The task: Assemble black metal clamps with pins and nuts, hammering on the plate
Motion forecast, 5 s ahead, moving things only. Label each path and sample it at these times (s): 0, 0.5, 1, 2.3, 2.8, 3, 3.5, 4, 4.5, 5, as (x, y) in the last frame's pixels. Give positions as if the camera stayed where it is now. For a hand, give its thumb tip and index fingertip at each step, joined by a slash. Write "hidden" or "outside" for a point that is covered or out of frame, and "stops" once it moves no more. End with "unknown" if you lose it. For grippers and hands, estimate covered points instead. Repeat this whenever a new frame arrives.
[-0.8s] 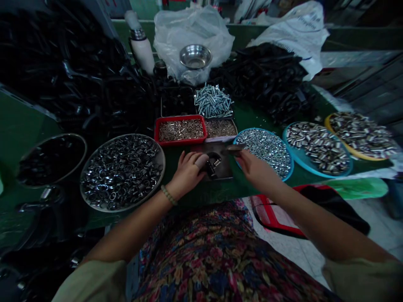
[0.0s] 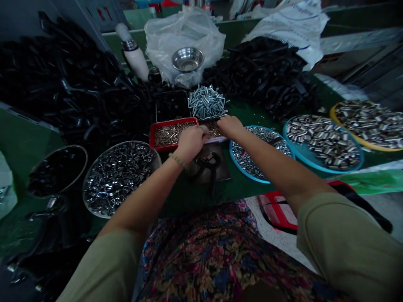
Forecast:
small red pin tool: (244, 154) (244, 154) (244, 154) (244, 154) (244, 154) (244, 154) (244, 154) (244, 150) (230, 152) (221, 161)
left hand: (209, 138)/(207, 139) (213, 126)/(213, 128) (209, 147)/(212, 147) (207, 174)/(210, 165) stops
right hand: (218, 127)/(218, 128) (219, 129)/(217, 128) (217, 130)/(216, 129) (215, 130)/(215, 129) (214, 147)/(212, 148) (213, 152)/(211, 154) (215, 156)/(214, 158) (246, 154)/(239, 151) (231, 155)/(230, 151) (222, 159)/(223, 157)

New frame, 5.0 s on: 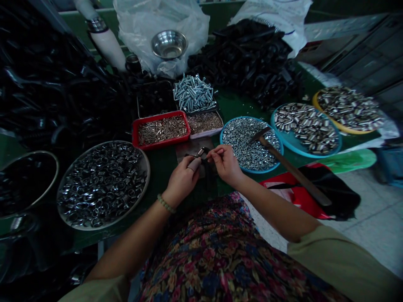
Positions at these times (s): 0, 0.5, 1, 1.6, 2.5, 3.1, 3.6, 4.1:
wooden-handled hammer: (287, 164) (287, 164) (282, 158) (229, 145) (215, 166) (238, 152) (240, 159) (236, 160)
left hand: (198, 170)/(201, 159) (197, 170)/(201, 159) (198, 171)/(201, 160) (197, 171)/(201, 161) (190, 126)/(189, 124) (201, 115)/(202, 115) (198, 149)/(202, 147) (199, 156)/(201, 150)
right hand: (213, 154)/(215, 152) (208, 150)/(210, 150) (247, 145)/(248, 134) (219, 151)/(212, 140) (214, 168)/(207, 158) (232, 154)/(228, 145) (235, 158)/(231, 149) (232, 163)/(227, 151)

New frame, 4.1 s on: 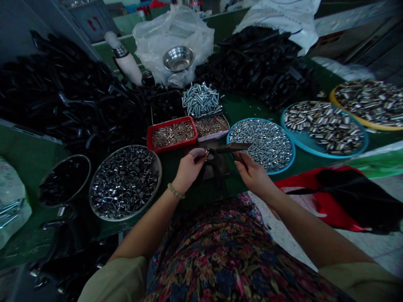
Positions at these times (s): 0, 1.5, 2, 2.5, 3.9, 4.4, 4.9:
wooden-handled hammer: (241, 160) (228, 159) (264, 159) stops
black two-arm metal clamp: (213, 162) (212, 161) (211, 161) (213, 163) (149, 169) (37, 235) (54, 220)
left hand: (205, 158)/(207, 152) (182, 181)/(184, 170) (73, 168)/(73, 173) unknown
right hand: (236, 163)/(232, 152) (228, 168)/(222, 159) unknown

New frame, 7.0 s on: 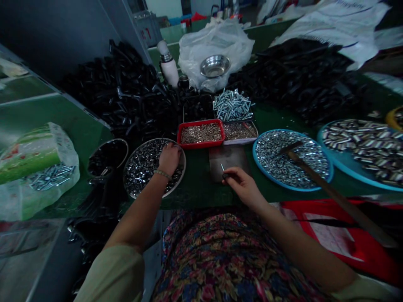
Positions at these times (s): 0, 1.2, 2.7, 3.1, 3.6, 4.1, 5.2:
curved black clamp arm: hidden hidden hidden hidden hidden (120, 99) (227, 171)
silver bolt: (223, 169) (275, 174) (237, 175) (234, 165) (233, 172) (241, 160) (235, 178)
small black knob: (225, 178) (275, 180) (242, 184) (246, 171) (238, 174) (249, 167) hidden
left hand: (178, 151)/(179, 151) (280, 166)/(270, 155) (240, 174)/(240, 168) (220, 164)/(229, 166) (217, 148)/(225, 139) (129, 102)/(121, 98) (239, 177)/(232, 166)
right hand: (227, 176)/(224, 173) (277, 184)/(276, 167) (248, 188)/(238, 183) (246, 176)/(242, 167) (241, 173)/(238, 169) (250, 168)/(247, 164) (245, 189)/(236, 184)

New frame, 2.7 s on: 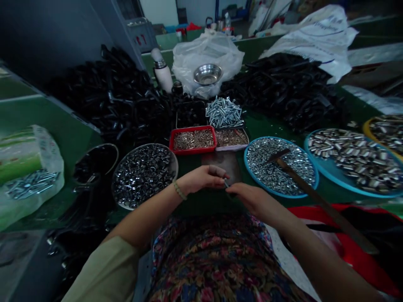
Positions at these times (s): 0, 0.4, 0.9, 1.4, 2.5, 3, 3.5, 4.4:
curved black clamp arm: hidden hidden hidden (111, 104) (215, 180) (218, 184) (212, 174) (218, 173)
silver bolt: (226, 184) (223, 173) (222, 180) (230, 168) (224, 186) (231, 189) hidden hidden
small black knob: (230, 192) (234, 180) (227, 182) (238, 175) hidden (233, 194) hidden hidden
left hand: (228, 182)/(229, 176) (209, 173)/(218, 175) (205, 158)/(214, 148) (120, 108)/(112, 103) (227, 186)/(221, 174) (230, 193)/(222, 178) (217, 180)/(220, 163) (220, 181)/(218, 167)
right hand: (236, 197)/(227, 191) (233, 185)/(230, 176) (229, 181)/(227, 177) (238, 176)/(236, 172) (233, 198)/(225, 192) (235, 194)/(233, 185) (212, 150)/(213, 150) (224, 163)/(223, 165)

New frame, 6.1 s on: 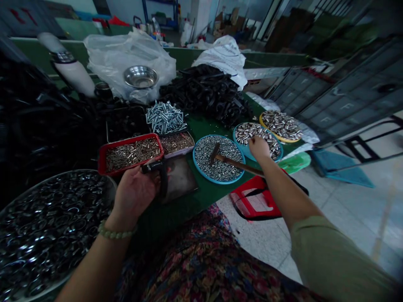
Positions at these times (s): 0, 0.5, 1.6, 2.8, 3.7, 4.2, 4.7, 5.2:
curved black clamp arm: (159, 170) (166, 176) (159, 182) (148, 176) (137, 175) (161, 196) (163, 203) (160, 181)
curved black clamp arm: hidden hidden hidden hidden (203, 106) (183, 191) (178, 203) (170, 176)
shiny metal sleeve nut: hidden (242, 140) (165, 177) (138, 173) (135, 172) (160, 178) (166, 180) hidden
left hand: (144, 162)/(160, 159) (172, 176)/(161, 162) (168, 181)/(154, 160) (148, 175)/(146, 172) (142, 173)/(147, 171) (166, 184)/(167, 180) (169, 187)/(170, 185) (167, 195)/(175, 186)
right hand: (248, 141)/(249, 141) (242, 139)/(245, 139) (163, 171)/(167, 173) (192, 121)/(193, 118) (198, 108)/(195, 104) (168, 167)/(175, 180) (169, 174)/(171, 188) (146, 149)/(145, 147)

